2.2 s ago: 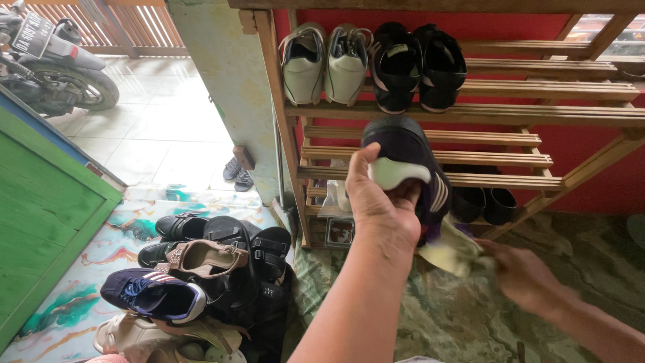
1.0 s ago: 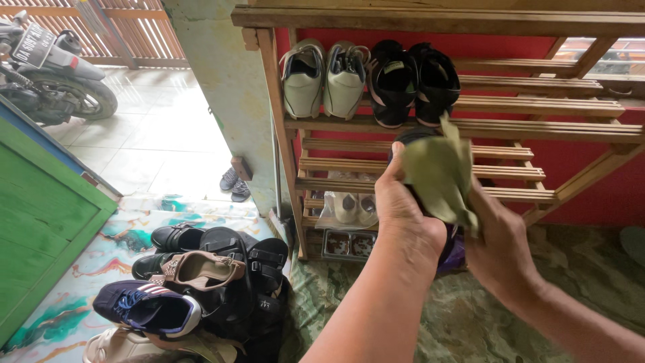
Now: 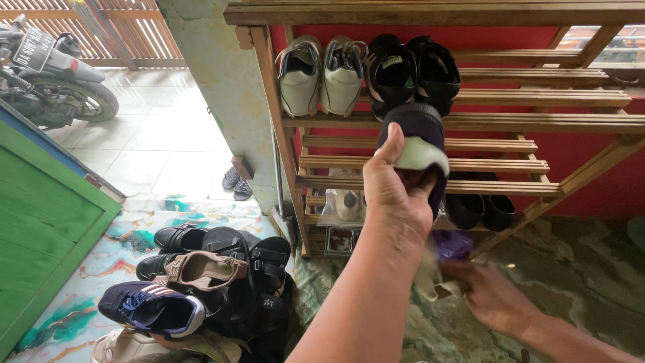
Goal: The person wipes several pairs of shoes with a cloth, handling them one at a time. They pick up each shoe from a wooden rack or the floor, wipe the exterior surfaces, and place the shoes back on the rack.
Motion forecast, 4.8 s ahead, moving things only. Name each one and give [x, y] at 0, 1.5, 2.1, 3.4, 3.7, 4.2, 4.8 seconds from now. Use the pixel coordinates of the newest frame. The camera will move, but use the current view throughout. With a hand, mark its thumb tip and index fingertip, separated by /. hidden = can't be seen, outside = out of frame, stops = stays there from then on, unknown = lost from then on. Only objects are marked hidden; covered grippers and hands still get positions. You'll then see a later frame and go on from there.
navy sneaker with white stripes and heel tab: [417, 151] [507, 229] [527, 196] [434, 189] [434, 184] [446, 174] [464, 162]
pale green cloth: [433, 274] [488, 173] hidden [483, 221] [470, 170] [456, 169] [458, 163]
left hand: [392, 125]/[405, 132] [558, 176]/[511, 219] [549, 138]/[549, 149] [438, 124]/[440, 146] [444, 124]/[452, 147] [439, 102]/[452, 127] [464, 101]/[462, 117]
right hand: [451, 277]/[438, 247] [493, 186]/[485, 201] [494, 185]/[489, 193] [502, 215]/[486, 212] [473, 205]/[467, 181] [474, 184]/[465, 158] [475, 182]/[463, 161]

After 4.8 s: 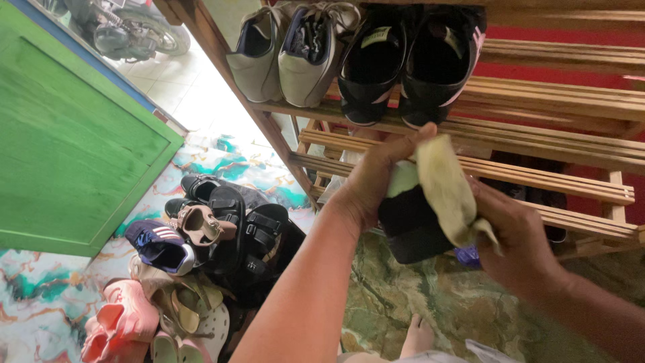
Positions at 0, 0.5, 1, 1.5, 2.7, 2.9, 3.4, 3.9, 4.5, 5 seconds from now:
navy sneaker with white stripes and heel tab: [415, 214] [414, 200] [406, 207] [363, 204] [394, 221] [405, 229] [410, 205] [407, 235] [403, 223] [393, 238]
pale green cloth: [448, 192] [466, 199] [455, 181] [483, 212] [426, 163] [402, 161] [439, 142] [415, 175] [426, 185] [452, 193]
left hand: [427, 126]/[445, 139] [408, 108]/[427, 129] [414, 122]/[433, 140] [373, 114]/[401, 133] [358, 121]/[384, 146] [366, 127]/[396, 151] [358, 130]/[396, 147] [359, 134]/[395, 155] [379, 132]/[389, 163] [404, 149]/[407, 164]
right hand: [465, 223]/[458, 190] [490, 221]/[488, 219] [447, 227]/[447, 219] [489, 198]/[487, 204] [441, 182]/[441, 189] [429, 198]/[434, 200] [468, 169]/[473, 161] [434, 245]/[404, 211] [421, 198]/[416, 174] [435, 206]/[434, 193]

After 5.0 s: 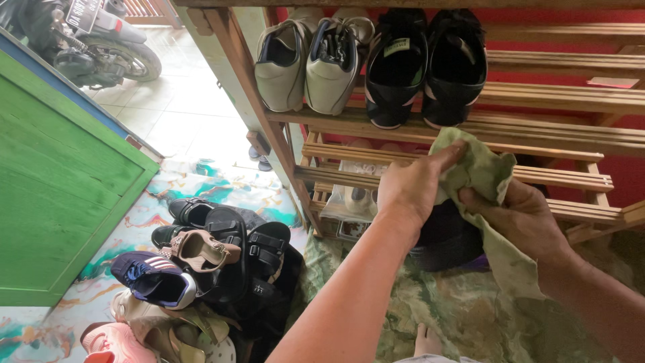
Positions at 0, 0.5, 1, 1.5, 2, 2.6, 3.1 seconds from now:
navy sneaker with white stripes and heel tab: [445, 230] [443, 203] [436, 198] [432, 204] [439, 201] [436, 200] [432, 209]
pale green cloth: [484, 187] [506, 186] [498, 201] [483, 209] [481, 179] [477, 184] [464, 170]
left hand: [459, 143]/[446, 161] [449, 129]/[449, 149] [440, 129]/[440, 155] [423, 105]/[433, 139] [444, 99]/[452, 145] [433, 96]/[450, 138] [436, 106]/[448, 146]
right hand: [470, 200]/[464, 189] [505, 192]/[502, 175] [513, 228]/[504, 217] [497, 227]/[473, 188] [500, 218]/[477, 181] [480, 222]/[471, 197] [481, 211]/[467, 185]

